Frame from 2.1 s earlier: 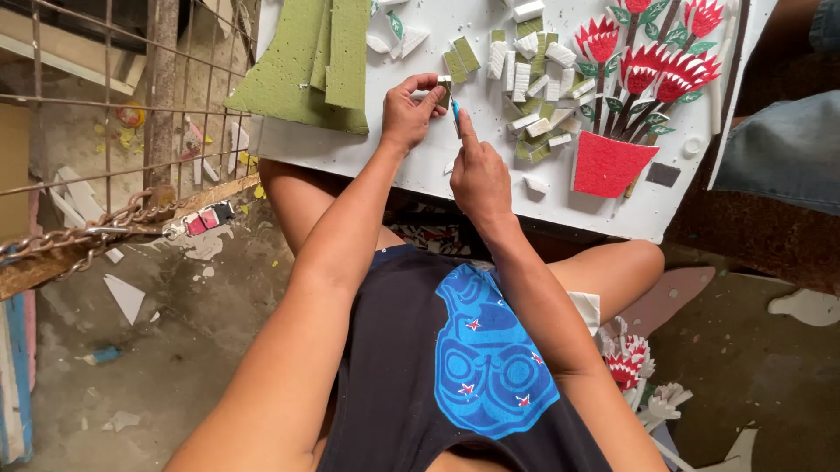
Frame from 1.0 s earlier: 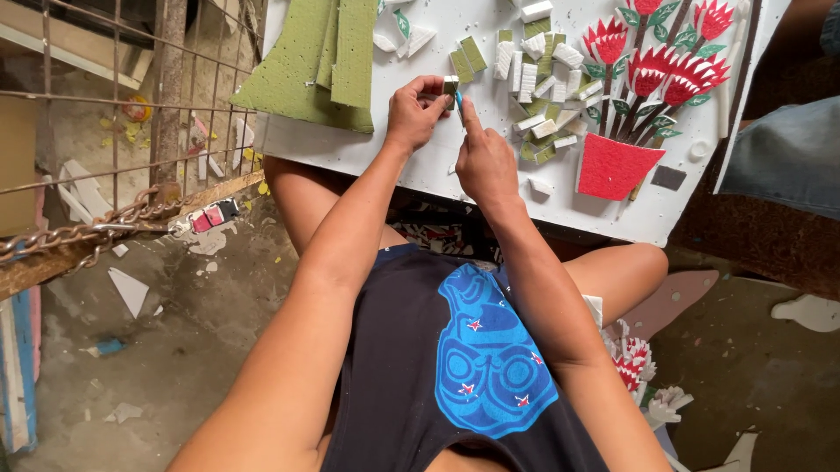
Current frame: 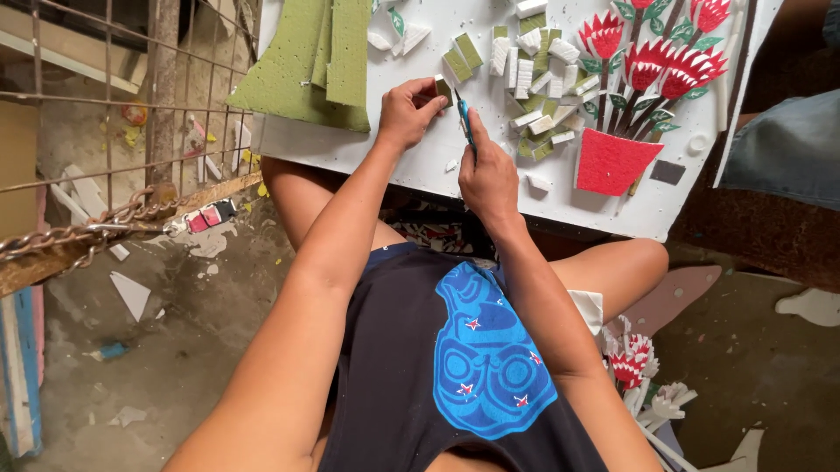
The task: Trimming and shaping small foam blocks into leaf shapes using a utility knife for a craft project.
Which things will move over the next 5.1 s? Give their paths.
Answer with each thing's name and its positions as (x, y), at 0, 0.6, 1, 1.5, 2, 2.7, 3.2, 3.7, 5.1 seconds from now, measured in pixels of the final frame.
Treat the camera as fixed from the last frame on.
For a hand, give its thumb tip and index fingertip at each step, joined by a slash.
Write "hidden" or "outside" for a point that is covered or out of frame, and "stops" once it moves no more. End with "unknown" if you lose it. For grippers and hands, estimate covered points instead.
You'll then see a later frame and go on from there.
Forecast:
blue utility knife: (465, 118) (461, 118) (462, 122) (461, 123) (459, 125) (455, 129) (472, 138) (465, 139) (458, 136)
right hand: (472, 150)/(472, 108) (472, 153)/(467, 110) (471, 156)/(469, 115) (469, 156)/(467, 114) (468, 158)/(466, 118) (460, 156)/(462, 116) (471, 161)/(480, 130) (468, 159)/(472, 129) (460, 155)/(465, 122)

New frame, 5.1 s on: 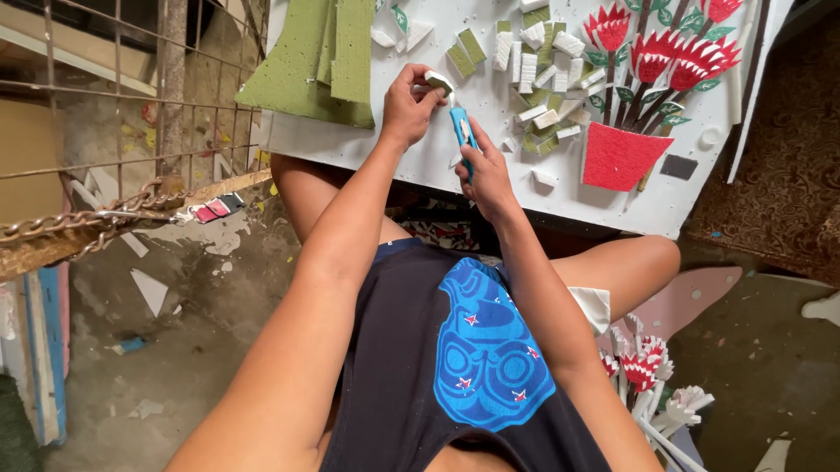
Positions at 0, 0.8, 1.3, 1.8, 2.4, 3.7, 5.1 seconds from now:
blue utility knife: (462, 128) (493, 95) (481, 166) (490, 129) (472, 114) stops
small green and white foam block: (438, 83) (466, 106) (443, 84) (458, 80) (459, 79) (459, 82) (449, 75)
left hand: (442, 90)/(434, 79) (467, 117)/(478, 102) (447, 91)/(440, 76) (458, 82)/(456, 68) stops
right hand: (464, 148)/(469, 116) (470, 125)/(490, 111) (467, 191)/(479, 186) (488, 157)/(503, 118) (472, 141)/(481, 100) (475, 140)/(478, 98) (469, 126)/(478, 102)

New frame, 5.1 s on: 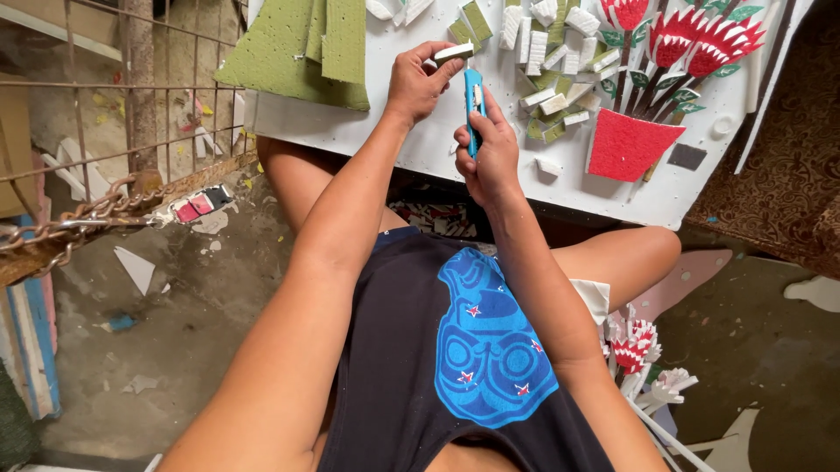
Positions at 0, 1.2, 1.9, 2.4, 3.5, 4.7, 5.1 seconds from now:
blue utility knife: (474, 100) (475, 98) (468, 98) (469, 103) (461, 99) (503, 97) (474, 90)
right hand: (474, 114)/(484, 86) (477, 114)/(481, 86) (471, 112)/(477, 87) (471, 119)/(477, 90) (462, 116)/(469, 85) (500, 121)/(517, 87) (478, 128)/(481, 75)

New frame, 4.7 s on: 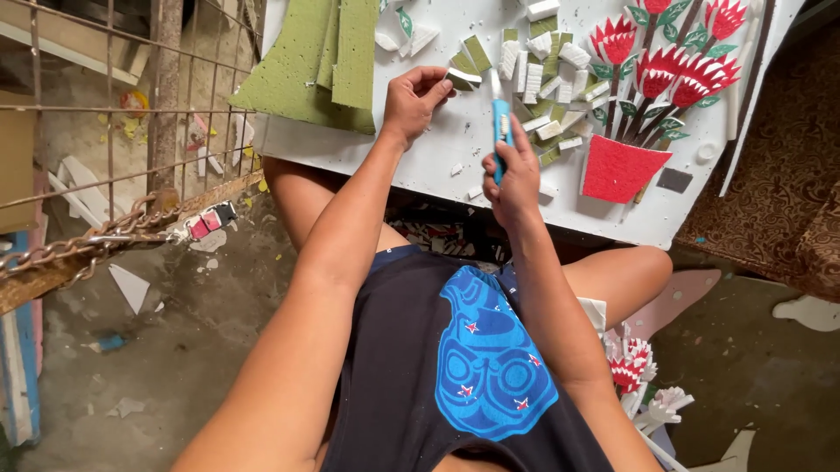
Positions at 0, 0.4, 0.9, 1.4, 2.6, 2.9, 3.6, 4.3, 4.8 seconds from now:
blue utility knife: (501, 123) (474, 116) (467, 120) (464, 114) (483, 59) (496, 118) (538, 79) (476, 34) (465, 32)
small green and white foam block: (462, 79) (464, 78) (465, 79) (465, 82) (443, 69) (465, 33) (490, 16) stops
small green and white foam block: (463, 64) (463, 64) (463, 64) (463, 64) (465, 61) (477, 111) (510, 78) (462, 47) (455, 49)
small green and white foam block: (476, 54) (476, 54) (476, 54) (476, 54) (476, 54) (476, 54) (476, 54) (463, 46) (454, 41)
left hand: (451, 84)/(451, 73) (453, 83)/(451, 75) (455, 84)/(452, 76) (457, 88)/(454, 80) (429, 69)/(427, 65) (457, 47)/(450, 35) (276, 293)/(273, 297) (275, 315)/(275, 319) (299, 331)/(300, 337)
right hand: (499, 145)/(514, 114) (478, 151)/(481, 103) (473, 155)/(472, 106) (473, 150)/(473, 103) (471, 82)/(485, 68) (478, 129)/(492, 123) (501, 95)/(522, 95) (471, 65)/(479, 50) (461, 63)/(474, 44)

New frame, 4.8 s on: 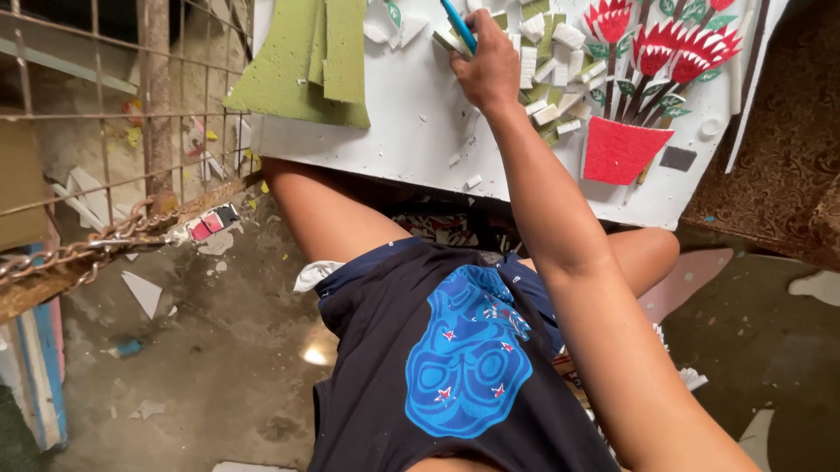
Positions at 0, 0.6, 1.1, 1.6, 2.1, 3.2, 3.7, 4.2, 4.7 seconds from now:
blue utility knife: (458, 24) (456, 80) (480, 81) (490, 95) (484, 107) (465, 105) (462, 93) stops
small green and white foam block: (449, 42) (444, 90) (469, 93) (471, 97) (487, 92) stops
small green and white foam block: (446, 34) (439, 84) (458, 89) (448, 67) (447, 79) stops
left hand: (309, 331)/(311, 337) (310, 258)/(310, 282) (461, 89)/(454, 83) (447, 60)/(441, 48) (447, 74)/(442, 60) (449, 72)/(444, 63) (449, 75)/(446, 66) stops
right hand: (456, 56)/(468, 36) (447, 95)/(454, 92) (462, 99)/(476, 104) (465, 116)/(487, 112) (482, 130)/(487, 100) (473, 138)/(474, 98) (475, 125)/(469, 85) stops

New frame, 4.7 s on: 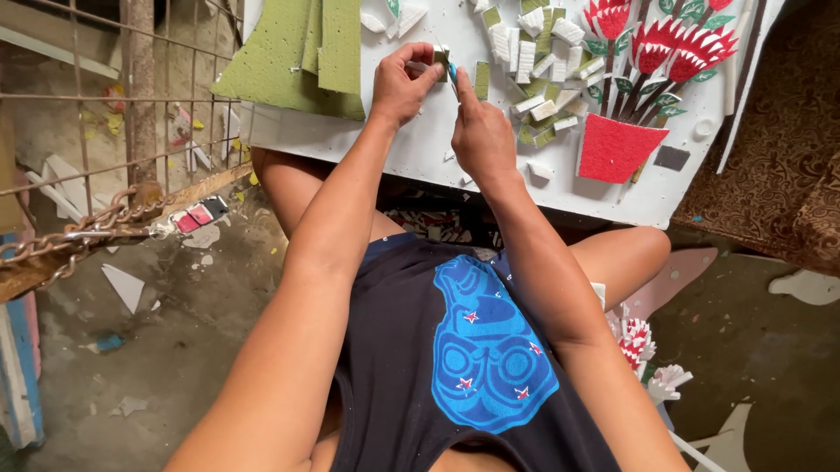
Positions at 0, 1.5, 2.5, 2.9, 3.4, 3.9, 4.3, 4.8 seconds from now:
blue utility knife: (453, 76) (452, 103) (466, 125) (459, 109) (459, 111) (452, 105) (450, 103) (473, 63)
right hand: (465, 111)/(460, 69) (459, 134)/(460, 94) (471, 150)/(476, 110) (464, 128)/(470, 94) (464, 127)/(468, 95) (454, 123)/(460, 87) (452, 121)/(458, 87) (453, 85)/(467, 73)

